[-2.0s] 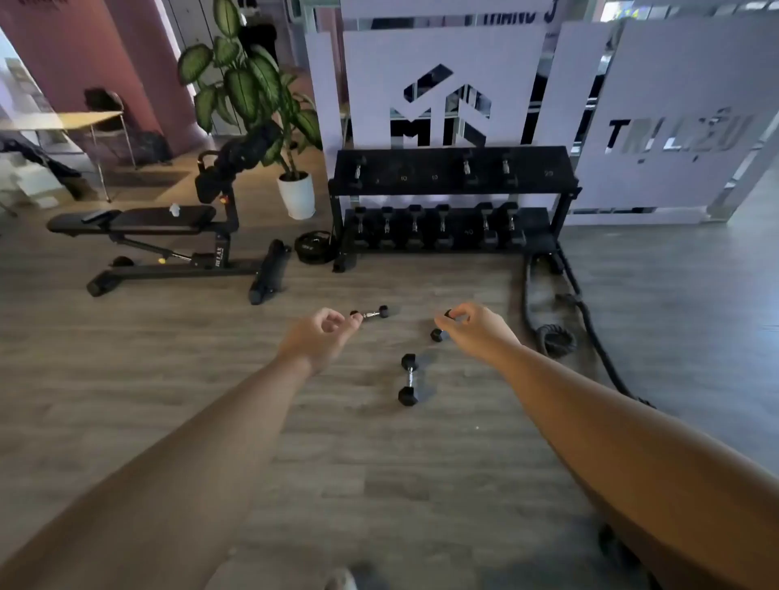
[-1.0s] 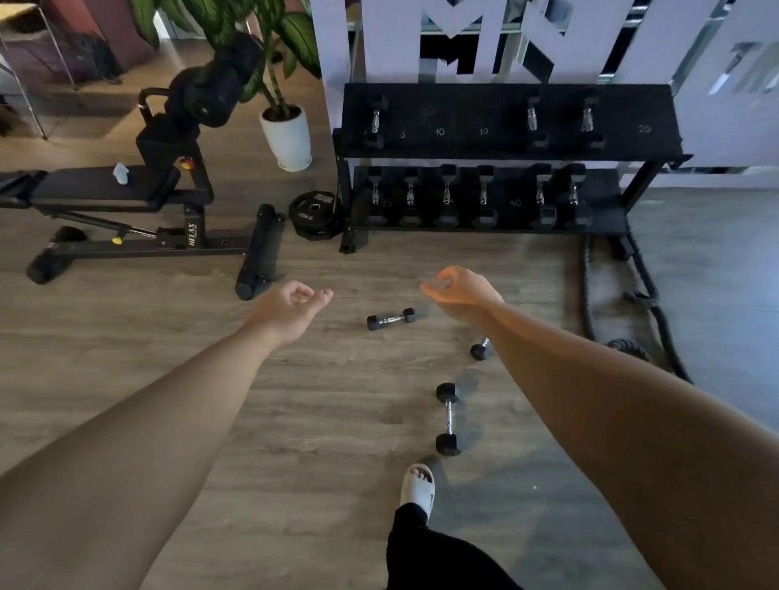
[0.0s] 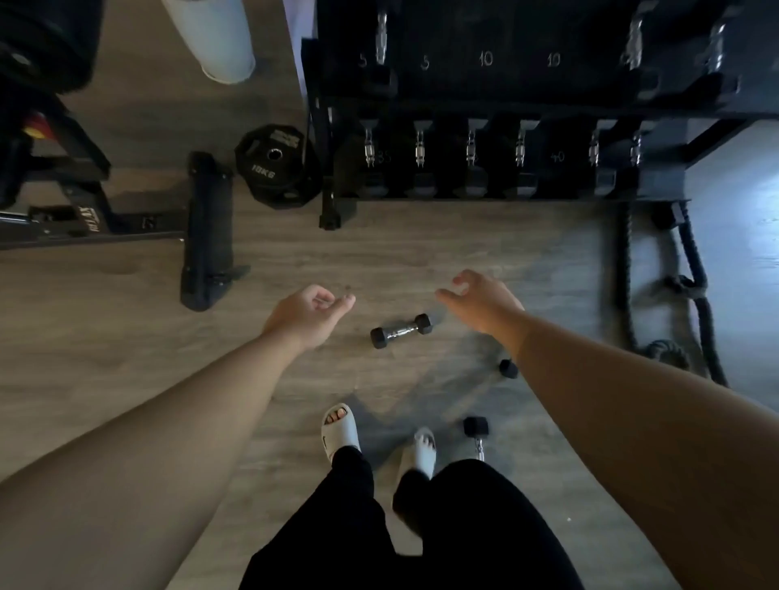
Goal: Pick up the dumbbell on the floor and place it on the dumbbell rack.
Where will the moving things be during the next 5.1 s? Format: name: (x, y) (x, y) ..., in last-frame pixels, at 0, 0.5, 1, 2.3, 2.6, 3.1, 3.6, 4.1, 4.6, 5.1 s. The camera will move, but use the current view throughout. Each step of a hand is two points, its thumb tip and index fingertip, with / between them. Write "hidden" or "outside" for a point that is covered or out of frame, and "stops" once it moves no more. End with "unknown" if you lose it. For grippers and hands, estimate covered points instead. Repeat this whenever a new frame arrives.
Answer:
small black hex dumbbell: (400, 331) (400, 331) (401, 331) (399, 236) (402, 146) (440, 53) (471, 3) (440, 25) (429, 59) (427, 51)
left hand: (355, 290)/(338, 300) (370, 288)/(360, 300) (382, 314)/(368, 320) (381, 203)/(365, 186) (389, 93)/(381, 60) outside outside outside (432, 5)/outside outside
right hand: (436, 289)/(451, 282) (416, 278)/(427, 277) (406, 306)/(415, 304) (425, 228)/(434, 229) (430, 151)/(444, 157) (465, 56)/(478, 72) (485, 9)/(497, 31) (449, 31)/(458, 50) (439, 63)/(448, 79) (436, 57)/(444, 67)

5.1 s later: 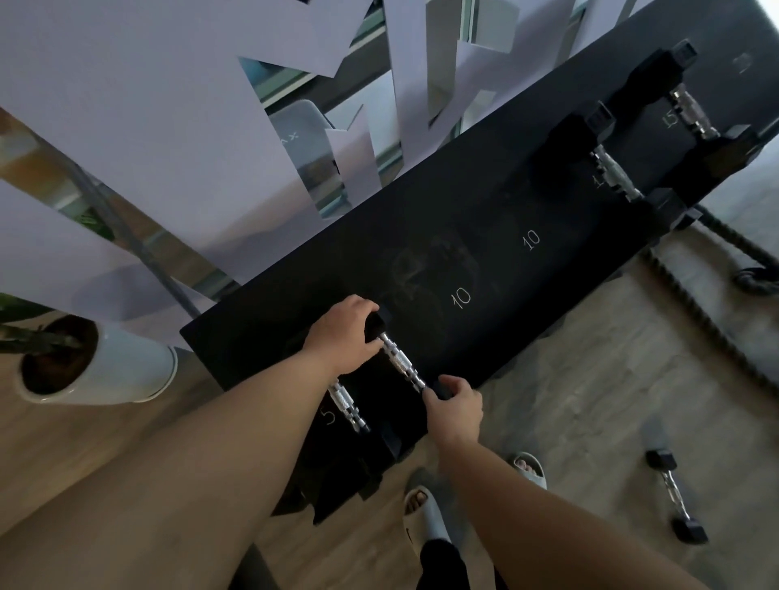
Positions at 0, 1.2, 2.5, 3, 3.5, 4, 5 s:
medium black hex dumbbell: (348, 406) (342, 396) (545, 245) (557, 231) (552, 237) stops
left hand: (381, 339)/(376, 305) (320, 373)/(320, 318) (519, 224)/(514, 173) (535, 210)/(528, 168) (544, 217)/(531, 215) (673, 403)/(652, 385) outside
right hand: (429, 386)/(441, 377) (359, 427)/(403, 425) (564, 272)/(594, 286) (575, 261)/(603, 268) (698, 280)/(695, 288) outside outside

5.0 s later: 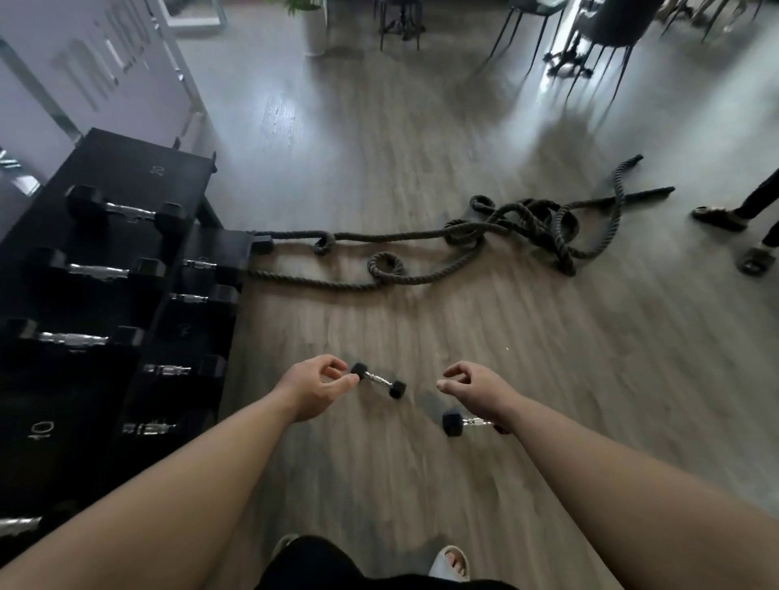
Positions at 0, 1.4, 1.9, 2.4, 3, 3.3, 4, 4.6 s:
small black hex dumbbell: (379, 381) (379, 381) (380, 385) (366, 366) (295, 318) (234, 347) outside outside
left hand: (355, 375)/(346, 373) (367, 357)/(360, 354) (371, 372)/(365, 365) (351, 351)/(342, 344) (270, 300)/(254, 289) (199, 330)/(169, 316) outside outside
right hand: (436, 383)/(443, 379) (393, 369)/(400, 367) (390, 381)/(398, 381) (378, 358)/(384, 358) (311, 313)/(323, 312) (258, 338)/(272, 336) (38, 575)/(77, 546) outside

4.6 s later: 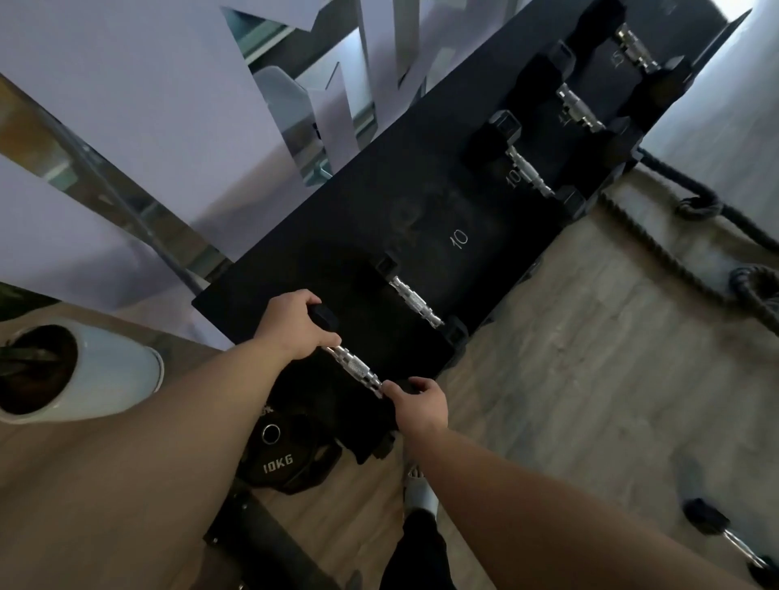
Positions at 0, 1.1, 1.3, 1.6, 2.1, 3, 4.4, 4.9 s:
medium black hex dumbbell: (742, 547) (742, 547) (742, 547) (742, 547) (742, 547) (742, 547) (750, 543) outside
left hand: (338, 339)/(320, 301) (327, 353)/(313, 314) (377, 347)/(371, 317) (547, 339)/(537, 321) outside outside (739, 525)/(718, 501) outside
right hand: (387, 376)/(411, 374) (415, 409)/(423, 392) (496, 395)/(500, 389) (714, 400)/(706, 394) outside outside (778, 553)/outside outside

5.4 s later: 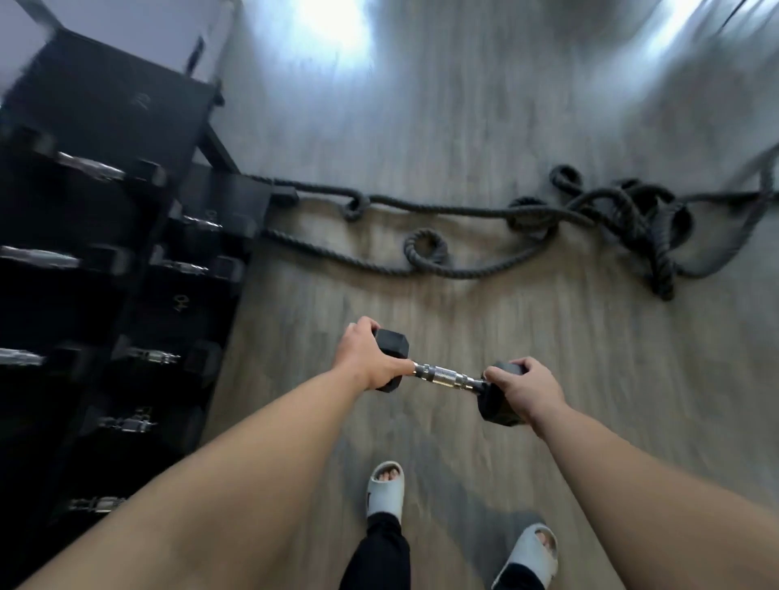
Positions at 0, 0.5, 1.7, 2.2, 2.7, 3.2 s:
medium black hex dumbbell: (447, 377) (208, 479) outside outside outside outside
left hand: (412, 367)/(379, 334) (161, 467)/(119, 425) outside outside outside outside
right hand: (483, 373)/(497, 374) (266, 450)/(294, 441) outside/(26, 437) outside/(28, 441) outside/(26, 449) outside

